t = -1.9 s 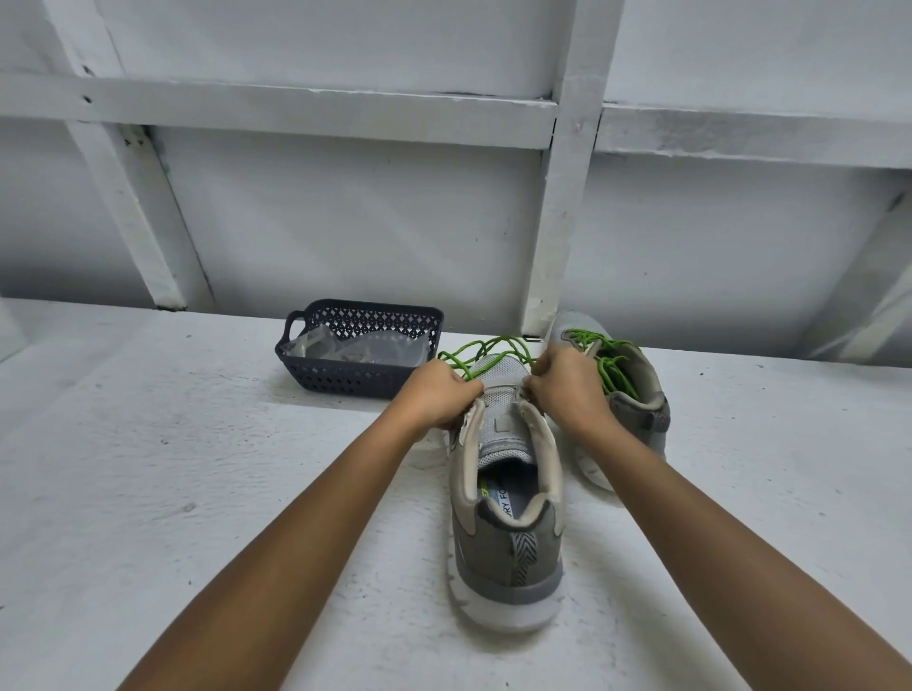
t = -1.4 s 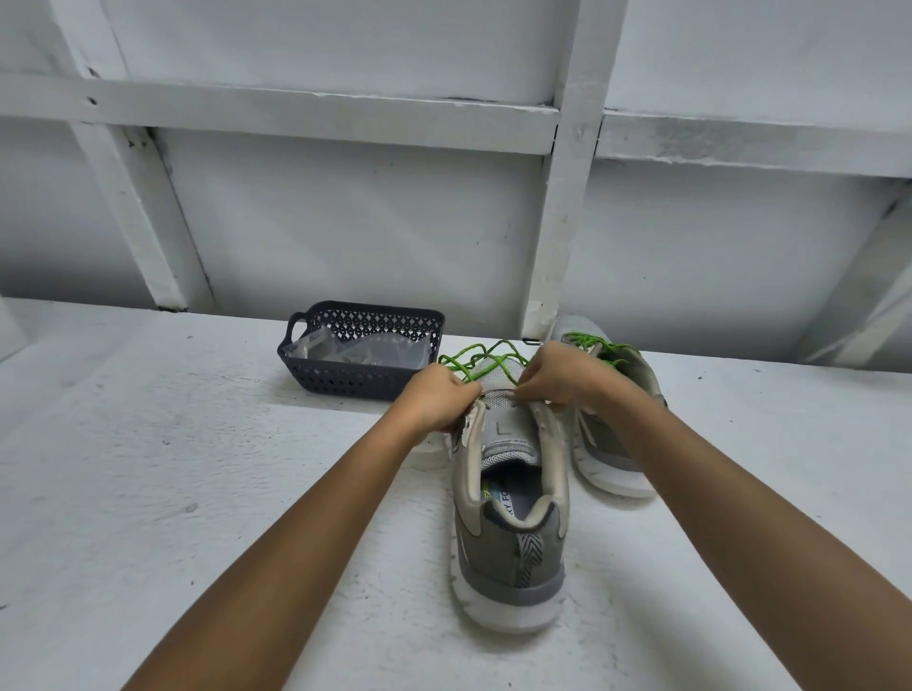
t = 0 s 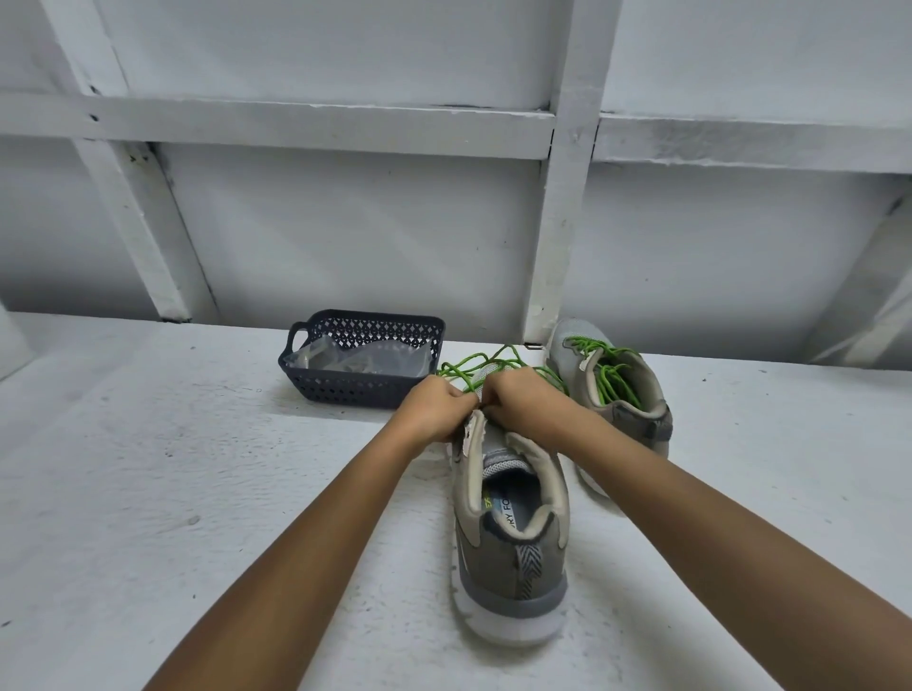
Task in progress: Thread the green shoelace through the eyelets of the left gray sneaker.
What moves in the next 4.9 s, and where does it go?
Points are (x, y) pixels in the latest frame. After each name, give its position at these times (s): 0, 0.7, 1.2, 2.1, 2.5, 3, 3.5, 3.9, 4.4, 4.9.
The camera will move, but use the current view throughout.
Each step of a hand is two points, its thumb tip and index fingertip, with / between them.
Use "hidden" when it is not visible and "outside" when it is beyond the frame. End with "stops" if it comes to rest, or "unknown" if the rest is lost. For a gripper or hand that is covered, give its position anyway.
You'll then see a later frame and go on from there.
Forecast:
green shoelace: (484, 365) (480, 375) (500, 365) (514, 370) (523, 373) (513, 377) (510, 369) (511, 363) (465, 406) (491, 427)
left hand: (468, 401)/(455, 414) (505, 409)/(485, 415) (502, 416)/(475, 408) (505, 319)/(511, 322) (527, 328)/(533, 325) (519, 329)/(523, 330) (535, 410)/(482, 376) (533, 400)/(496, 357) (482, 349)/(505, 378) (529, 410)/(518, 423)
right hand: (492, 402)/(494, 403) (509, 367)/(514, 372) (505, 266)/(503, 273) (523, 295)/(518, 303) (518, 300)/(516, 303) (503, 358)/(491, 364) (523, 316)/(519, 337) (518, 253)/(507, 278) (515, 386)/(495, 372) (496, 353)/(496, 367)

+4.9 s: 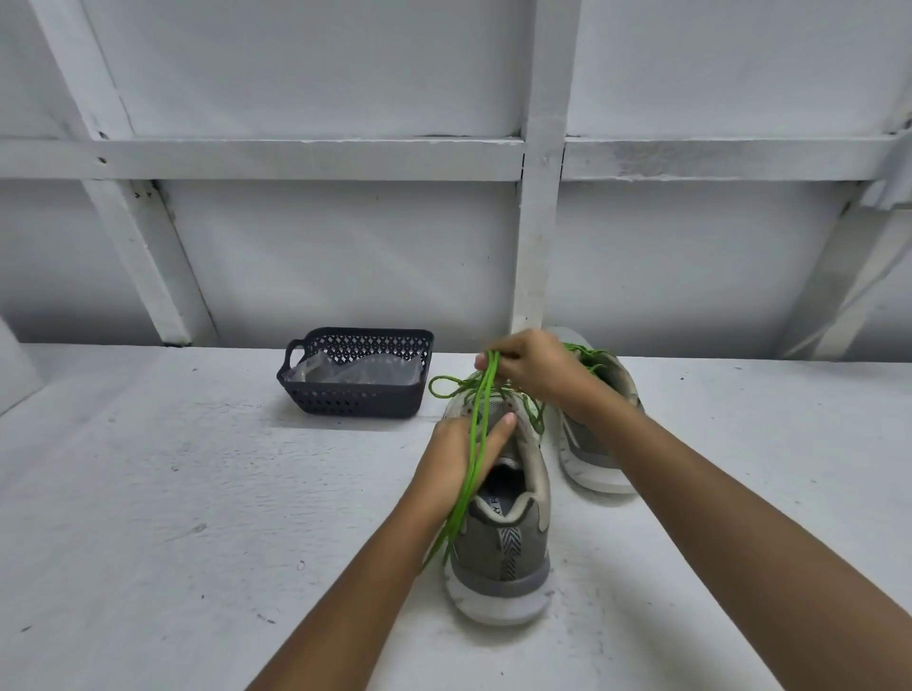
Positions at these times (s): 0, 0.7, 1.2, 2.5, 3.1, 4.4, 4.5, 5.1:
green shoelace: (477, 427) (473, 403) (453, 463) (439, 497) (445, 504) (456, 472) (455, 472) (495, 490)
left hand: (511, 410)/(503, 424) (498, 388)/(468, 372) (471, 369)/(487, 375) (459, 347)/(474, 363) (463, 372)/(466, 373) (458, 298)/(442, 269) (463, 321)/(456, 285) (497, 421)/(473, 403)
right hand: (479, 359)/(480, 372) (430, 320)/(415, 314) (470, 401)/(495, 405) (487, 368)/(475, 351) (486, 408)/(465, 404) (486, 405)/(470, 405) (488, 401)/(474, 401) (486, 349)/(481, 360)

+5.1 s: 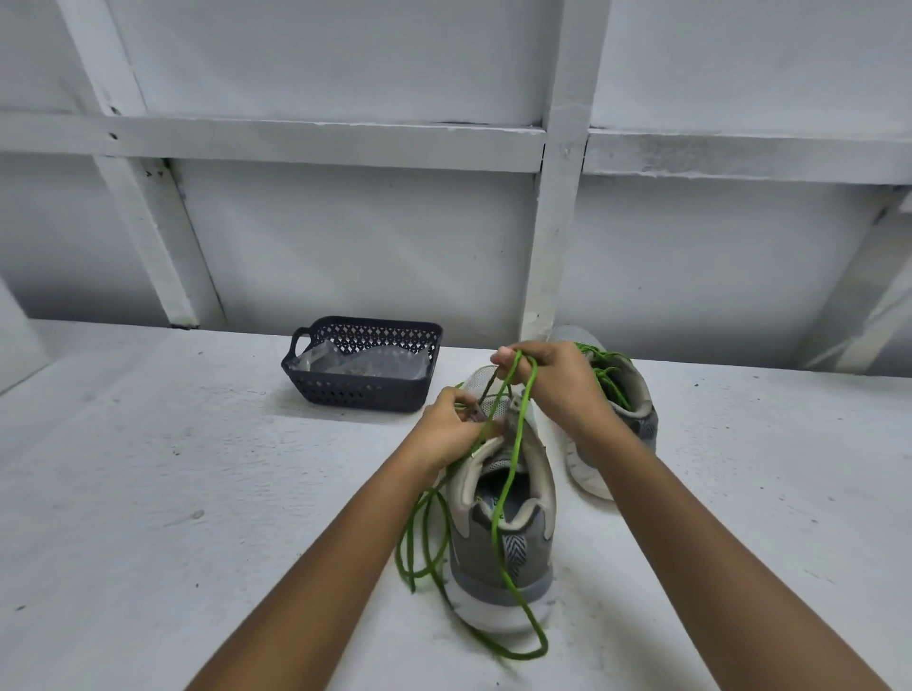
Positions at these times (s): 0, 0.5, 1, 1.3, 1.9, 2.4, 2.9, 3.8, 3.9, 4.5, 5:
green shoelace: (499, 492) (496, 496) (502, 463) (514, 463) (522, 468) (520, 480) (526, 483) (511, 443) (513, 443) (520, 422) (494, 488)
left hand: (504, 421)/(480, 401) (450, 400)/(460, 397) (459, 377)/(473, 377) (473, 369)/(478, 344) (475, 355)/(481, 310) (485, 373)/(492, 346) (480, 415)/(481, 366) (474, 387)/(486, 344) (476, 411)/(479, 355) (484, 410)/(488, 352) (493, 423)/(506, 415)
right hand: (495, 347)/(490, 358) (490, 381)/(479, 389) (503, 415)/(490, 409) (500, 420)/(488, 417) (501, 425)/(486, 420) (509, 414)/(490, 403) (515, 416)/(506, 404) (490, 420)/(484, 424) (494, 421)/(486, 425) (505, 415)/(480, 422) (491, 431)/(484, 400)

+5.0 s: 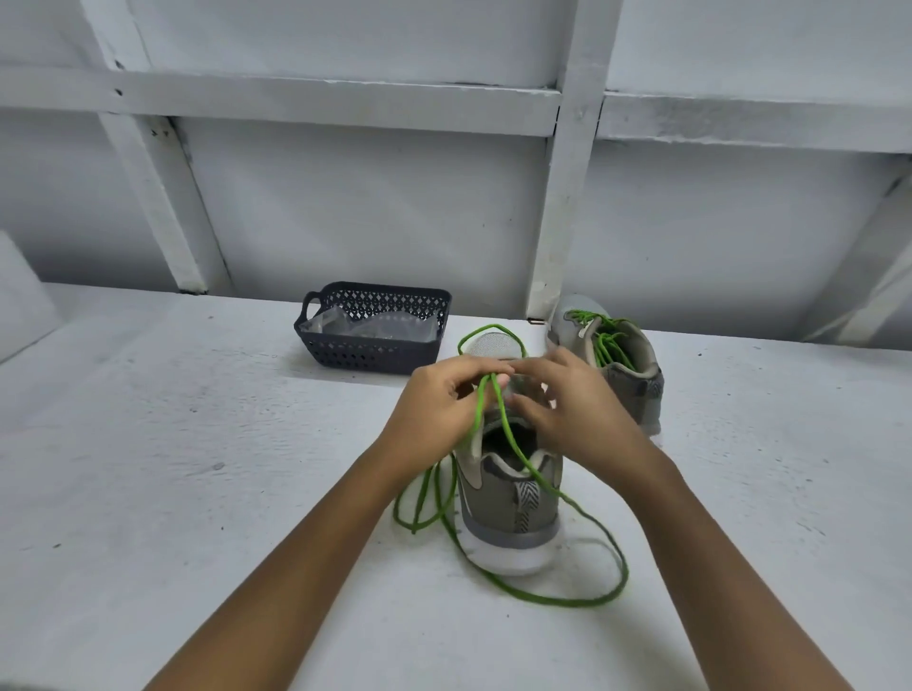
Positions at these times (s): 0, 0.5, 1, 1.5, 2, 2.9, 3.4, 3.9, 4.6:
green shoelace: (506, 442) (529, 449) (526, 449) (530, 443) (541, 410) (477, 394) (470, 397) (468, 408) (477, 452)
left hand: (506, 379)/(518, 371) (506, 401)/(485, 376) (501, 404)/(482, 390) (508, 396)/(486, 386) (471, 354)/(474, 383) (499, 277)/(530, 324) (499, 225)/(508, 226) (474, 211)/(485, 215) (505, 369)/(510, 379)
right hand: (503, 389)/(496, 360) (509, 385)/(500, 375) (493, 416)/(482, 419) (496, 407)/(483, 406) (522, 307)/(508, 289) (541, 237)/(524, 259) (530, 275)/(494, 303) (509, 335)/(499, 351) (535, 362)/(533, 357)

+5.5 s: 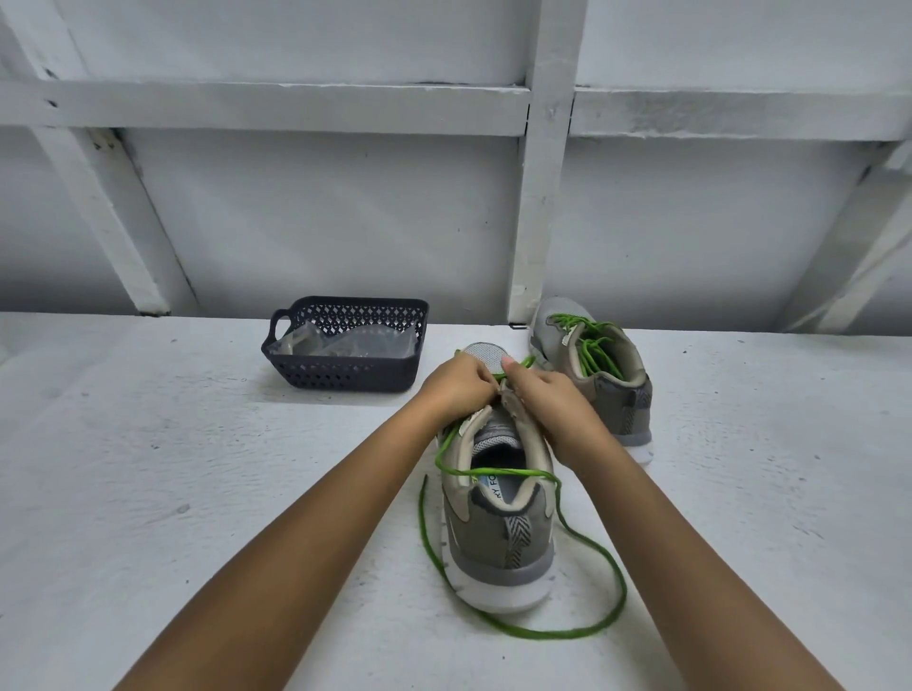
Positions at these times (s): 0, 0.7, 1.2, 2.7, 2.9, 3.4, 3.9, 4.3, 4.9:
green shoelace: (467, 472) (448, 451) (456, 477) (461, 477) (459, 475) (441, 442) (437, 471) (435, 471) (444, 489)
left hand: (491, 387)/(500, 398) (341, 321)/(346, 315) (486, 384)/(479, 388) (510, 399)/(498, 413) (494, 397)/(493, 400) (364, 305)/(349, 323) (482, 381)/(469, 390) (482, 370)/(485, 378) (491, 378)/(483, 393)
right hand: (500, 361)/(496, 394) (516, 373)/(523, 373) (526, 367)/(524, 366) (538, 298)/(541, 280) (516, 342)/(531, 324) (509, 396)/(550, 360) (505, 404)/(509, 390) (509, 402)/(509, 392) (510, 401)/(507, 398)

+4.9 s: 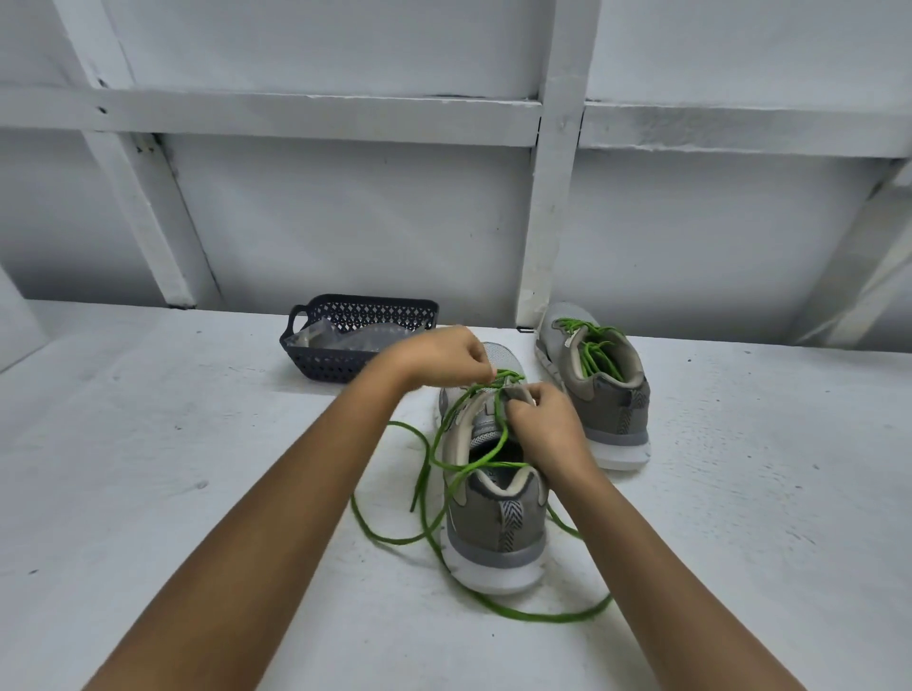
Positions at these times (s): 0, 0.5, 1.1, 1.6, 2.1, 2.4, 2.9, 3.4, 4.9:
green shoelace: (445, 477) (450, 477) (458, 477) (459, 471) (475, 461) (486, 452) (504, 420) (477, 393) (509, 466)
left hand: (494, 374)/(485, 388) (494, 390)/(487, 404) (499, 405)/(504, 410) (453, 408)/(454, 415) (467, 316)/(474, 305) (455, 286)/(459, 285) (470, 289)/(489, 293) (469, 300)/(498, 324) (461, 381)/(459, 381)
right hand: (512, 398)/(509, 395) (514, 402)/(508, 398) (519, 398)/(514, 398) (510, 397)/(478, 385) (487, 328)/(478, 369) (481, 316)/(473, 344) (504, 284)/(483, 311) (516, 255)/(505, 269) (483, 385)/(480, 385)

